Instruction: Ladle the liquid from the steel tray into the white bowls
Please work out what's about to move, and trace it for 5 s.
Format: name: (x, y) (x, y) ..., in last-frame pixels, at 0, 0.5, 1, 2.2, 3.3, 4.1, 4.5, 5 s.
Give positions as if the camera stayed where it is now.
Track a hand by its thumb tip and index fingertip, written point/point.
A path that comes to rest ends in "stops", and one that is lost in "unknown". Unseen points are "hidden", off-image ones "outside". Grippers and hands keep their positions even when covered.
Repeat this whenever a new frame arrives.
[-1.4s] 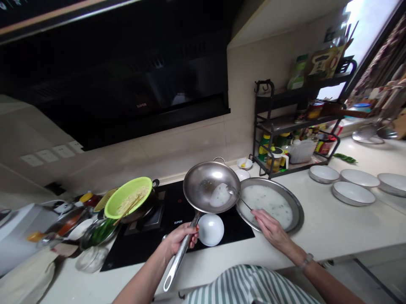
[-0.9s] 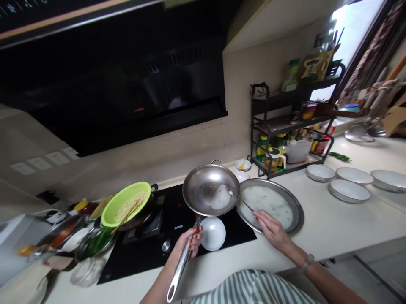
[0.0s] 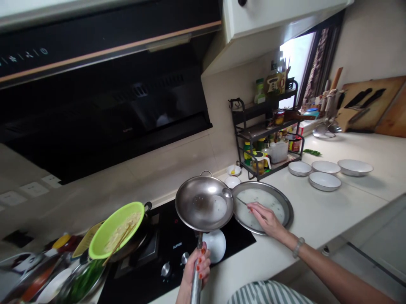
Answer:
steel wok with long handle: (204, 203) (206, 199) (217, 191) (216, 192) (217, 192) (213, 191) stops
small steel ladle: (236, 198) (235, 197) (245, 197) (266, 195) (253, 199) (267, 200) (252, 197) (244, 206)
left hand: (201, 249)/(203, 248) (203, 250)/(204, 250) (213, 240)/(212, 240) (213, 242)/(211, 241) (215, 242)/(213, 240) (210, 242)/(208, 241) (210, 244)/(208, 243) (211, 247)/(209, 245)
right hand: (253, 210)/(245, 208) (249, 205)/(242, 205) (262, 196)/(257, 197) (285, 216)/(275, 210) (273, 197)/(272, 198) (289, 223)/(279, 219) (276, 209)/(267, 205) (260, 202)/(257, 204)

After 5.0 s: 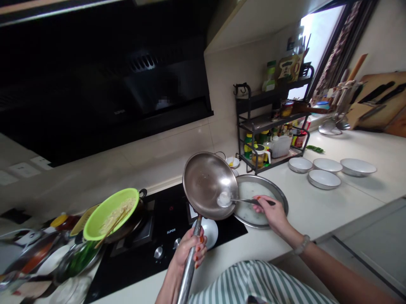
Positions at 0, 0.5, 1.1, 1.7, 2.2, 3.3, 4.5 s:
steel wok with long handle: (210, 186) (209, 187) (208, 186) (215, 186) (216, 187) (236, 179) (237, 178)
small steel ladle: (240, 200) (243, 197) (268, 200) (248, 196) (247, 203) (259, 197) (272, 204)
left hand: (203, 238)/(201, 236) (202, 239)/(200, 237) (202, 240)/(200, 238) (209, 243)/(205, 240) (210, 243)/(206, 239) (224, 244)/(222, 235) (227, 241)/(226, 233)
right hand: (256, 198)/(253, 199) (265, 194)/(264, 195) (285, 215)/(278, 212) (263, 210)/(257, 207) (266, 200)/(266, 201) (281, 222)/(266, 216) (299, 234)/(283, 228)

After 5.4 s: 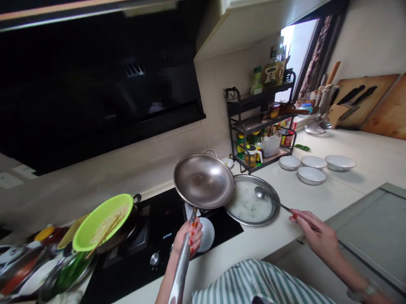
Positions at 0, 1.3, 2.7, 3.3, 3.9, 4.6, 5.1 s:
steel wok with long handle: (204, 181) (188, 192) stops
small steel ladle: (271, 199) (266, 209) (246, 201) (253, 201) (268, 199) (266, 197) (267, 207)
left hand: (194, 224)/(196, 223) (179, 239)/(188, 241) (246, 206)/(244, 203) (254, 206)/(254, 205) (264, 200)/(263, 202) (261, 198)/(260, 198) (262, 206)/(259, 205)
right hand: (296, 217)/(290, 213) (287, 226)/(284, 223) (287, 202)/(281, 202) (287, 197)/(287, 199) (296, 185)/(295, 186) (289, 182)/(288, 181) (335, 203)/(327, 201)

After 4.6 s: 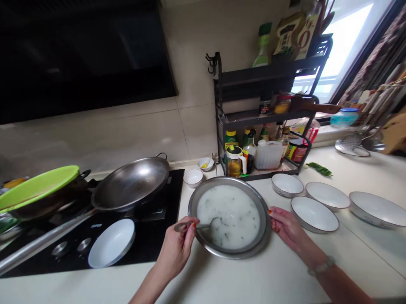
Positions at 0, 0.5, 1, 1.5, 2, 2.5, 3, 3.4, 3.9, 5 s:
small steel ladle: (206, 225) (205, 241) (204, 239) (214, 240) (223, 211) (211, 224) (213, 230) (208, 224) (206, 224) (224, 220)
white bowl with dark rim: (314, 215) (314, 215) (314, 215) (300, 215) (293, 226) (291, 231) (298, 235) (300, 238) (299, 247) (296, 249)
left hand: (194, 224)/(199, 224) (193, 237)/(197, 232) (193, 231)/(199, 230) (207, 232)/(211, 231) (219, 210)/(221, 211) (195, 212)/(202, 215) (200, 218)/(205, 220) (186, 214)/(193, 214) (182, 213)/(189, 213) (193, 207)/(200, 209)
right hand: (267, 213)/(268, 211) (331, 288)/(320, 274) (324, 232)/(335, 232) (309, 234)/(313, 225) (309, 242)/(312, 237) (317, 242)/(311, 239) (324, 251)/(317, 245) (324, 252)/(319, 247) (325, 262)/(317, 251) (317, 257)/(313, 253)

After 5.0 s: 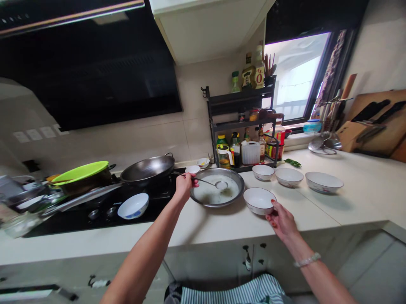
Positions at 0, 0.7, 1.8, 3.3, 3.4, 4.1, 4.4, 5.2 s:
small steel ladle: (211, 183) (212, 183) (199, 187) (196, 188) (196, 187) (213, 182) (225, 180) (223, 181)
round steel tray: (217, 187) (217, 187) (216, 187) (209, 191) stops
left hand: (190, 175)/(195, 175) (192, 175)/(196, 175) (186, 177)/(190, 179) (180, 177)/(185, 179) (180, 178)/(184, 178) (194, 172)/(197, 173) (208, 168)/(211, 170) (207, 175)/(211, 176)
right hand: (270, 201)/(272, 204) (265, 197)/(269, 200) (234, 200)/(236, 201) (265, 201)/(271, 197) (266, 201)/(269, 197) (263, 198)/(265, 199) stops

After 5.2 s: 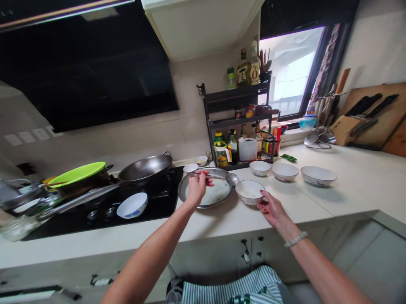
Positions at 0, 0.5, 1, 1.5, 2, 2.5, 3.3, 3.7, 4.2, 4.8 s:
small steel ladle: (221, 177) (202, 187) (202, 187) (207, 181) (229, 180) (244, 189) (198, 184) (196, 189) (197, 188) (199, 187)
left hand: (204, 172)/(208, 173) (195, 181)/(197, 185) (183, 180)/(187, 180) (189, 174)/(191, 174) (211, 170)/(215, 171) (238, 199)/(242, 199) (184, 179)/(187, 181) (183, 183)/(186, 184) (179, 183)/(181, 184) (181, 182)/(184, 181)

